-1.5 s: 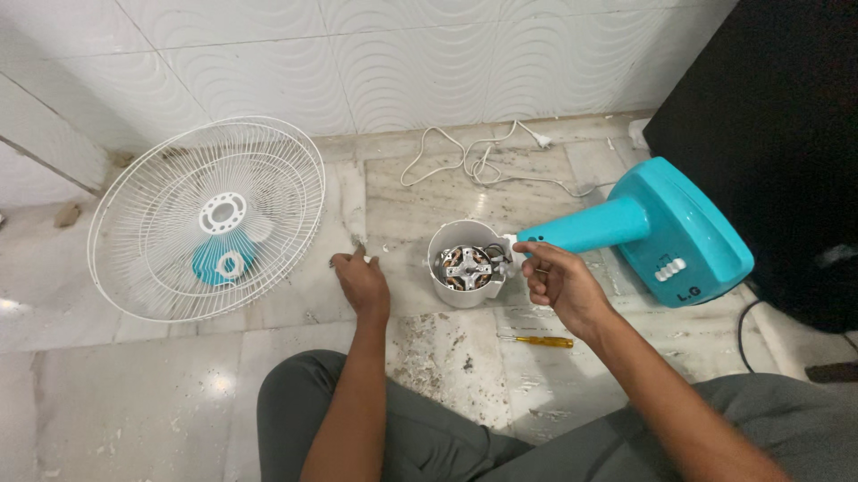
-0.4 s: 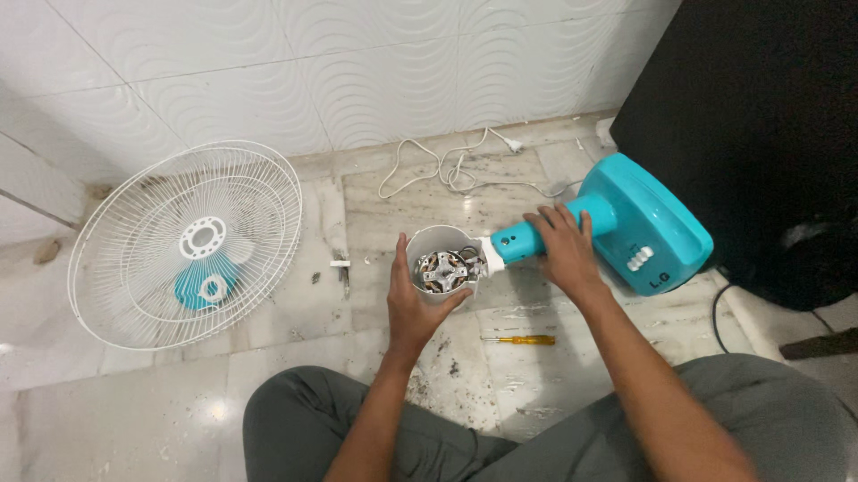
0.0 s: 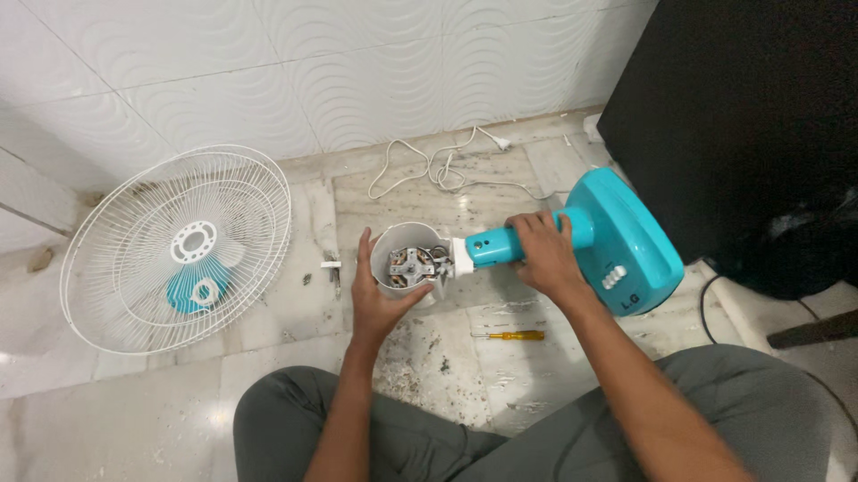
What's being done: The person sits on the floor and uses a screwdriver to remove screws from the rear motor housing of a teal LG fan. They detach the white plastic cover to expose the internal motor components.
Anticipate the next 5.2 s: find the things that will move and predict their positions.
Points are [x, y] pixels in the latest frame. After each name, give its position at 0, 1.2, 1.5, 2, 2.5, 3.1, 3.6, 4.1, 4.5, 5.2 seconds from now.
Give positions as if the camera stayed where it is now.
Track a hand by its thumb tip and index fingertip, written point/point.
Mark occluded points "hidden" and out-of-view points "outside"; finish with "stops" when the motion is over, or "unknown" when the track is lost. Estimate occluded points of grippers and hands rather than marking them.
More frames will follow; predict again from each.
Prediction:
teal LG fan body with motor housing: [539, 238] [543, 248] [545, 247] [541, 250] [544, 253] [544, 253] [549, 251] stops
yellow-handled screwdriver: [512, 336] [507, 335] [515, 315] [509, 252] [498, 238] [498, 239] [489, 232] [499, 230] [494, 230] [481, 232]
left hand: [430, 287]/[365, 228] [425, 294]/[434, 311] [455, 293]/[460, 279] [451, 271]/[471, 263] [459, 270]/[468, 267] stops
right hand: [516, 265]/[509, 225] [520, 329]/[515, 319] [524, 327]/[529, 315] [506, 264]/[510, 247] [494, 240]/[499, 233] [494, 242]/[495, 237] [476, 232]/[490, 234] [489, 227]/[501, 234] [483, 230]/[495, 234] [468, 242]/[480, 236]

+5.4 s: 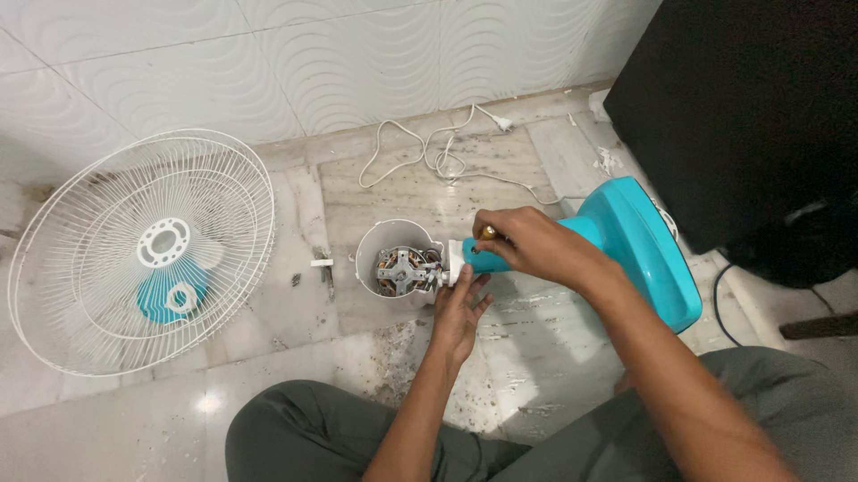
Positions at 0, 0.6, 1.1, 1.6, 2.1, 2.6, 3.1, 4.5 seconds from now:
right hand: [480, 250]/[482, 239] [479, 215]/[498, 215] [497, 242]/[497, 237] [492, 235]/[508, 232] [495, 238]/[489, 233] [492, 230]/[500, 228] [499, 240]/[489, 237] [489, 237]/[491, 233]

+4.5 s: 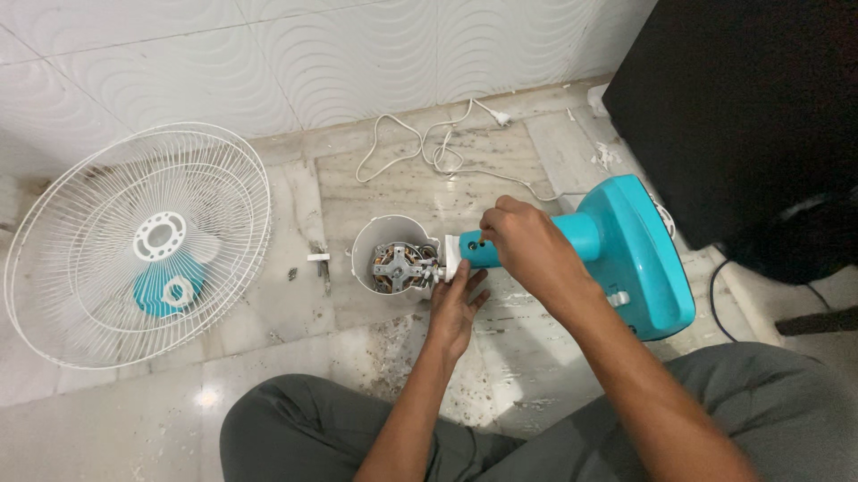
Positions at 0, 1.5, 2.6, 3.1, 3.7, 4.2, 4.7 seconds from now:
right hand: [485, 234]/[487, 230] [511, 238]/[486, 236] [490, 238]/[478, 235] [487, 228]/[506, 230] [497, 245]/[478, 234] [490, 235]/[498, 229] [496, 238]/[484, 228]

